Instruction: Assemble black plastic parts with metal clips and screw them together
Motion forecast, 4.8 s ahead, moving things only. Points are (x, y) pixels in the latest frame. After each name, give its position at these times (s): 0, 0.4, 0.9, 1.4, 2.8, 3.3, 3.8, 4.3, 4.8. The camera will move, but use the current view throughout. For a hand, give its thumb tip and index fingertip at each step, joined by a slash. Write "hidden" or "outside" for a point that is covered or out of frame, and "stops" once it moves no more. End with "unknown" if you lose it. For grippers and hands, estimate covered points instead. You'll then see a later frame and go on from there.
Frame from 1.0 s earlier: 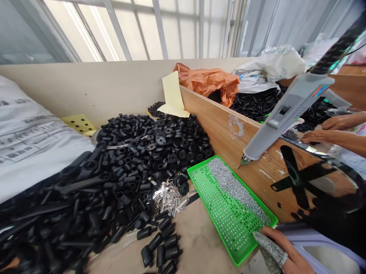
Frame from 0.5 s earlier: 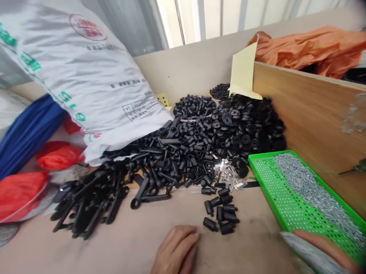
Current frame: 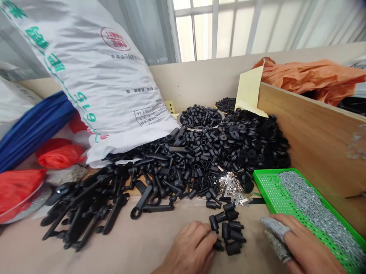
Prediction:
black round plastic disc: hidden hidden hidden hidden (250, 191) (249, 192) (247, 192) (242, 191) (242, 190)
small metal clip: hidden hidden hidden hidden (258, 192) (259, 199) (258, 200) (253, 198) (251, 194)
left hand: (209, 243)/(217, 237) (207, 233)/(214, 229) (235, 205)/(234, 207) (238, 198)/(238, 198) (257, 197)/(257, 183) (258, 202)/(251, 188) (253, 202)/(253, 190) (246, 199)/(251, 188) (245, 194)/(240, 184)
right hand: (294, 258)/(273, 239) (270, 209)/(261, 207) (260, 204)/(253, 202) (260, 207)/(251, 202) (288, 211)/(276, 208) (270, 208)/(266, 205) (281, 216)/(275, 225) (274, 213)/(267, 221) (271, 210)/(264, 218)

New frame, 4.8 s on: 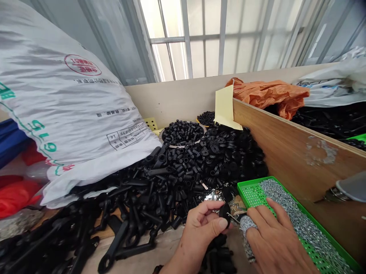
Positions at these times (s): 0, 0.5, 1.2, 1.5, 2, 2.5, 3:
black round plastic disc: (225, 215) (223, 216) (226, 217) (228, 217) (240, 249) outside outside
small metal clip: (233, 218) (233, 220) (235, 231) (236, 236) (237, 246) outside outside
left hand: (226, 221)/(223, 207) (227, 228)/(229, 212) (221, 222)/(231, 213) (228, 226)/(233, 220) (238, 251)/(240, 242) outside outside
right hand: (253, 235)/(249, 246) (252, 238)/(247, 246) (260, 243)/(240, 235) (247, 240)/(238, 243) (253, 265)/(246, 256) outside outside

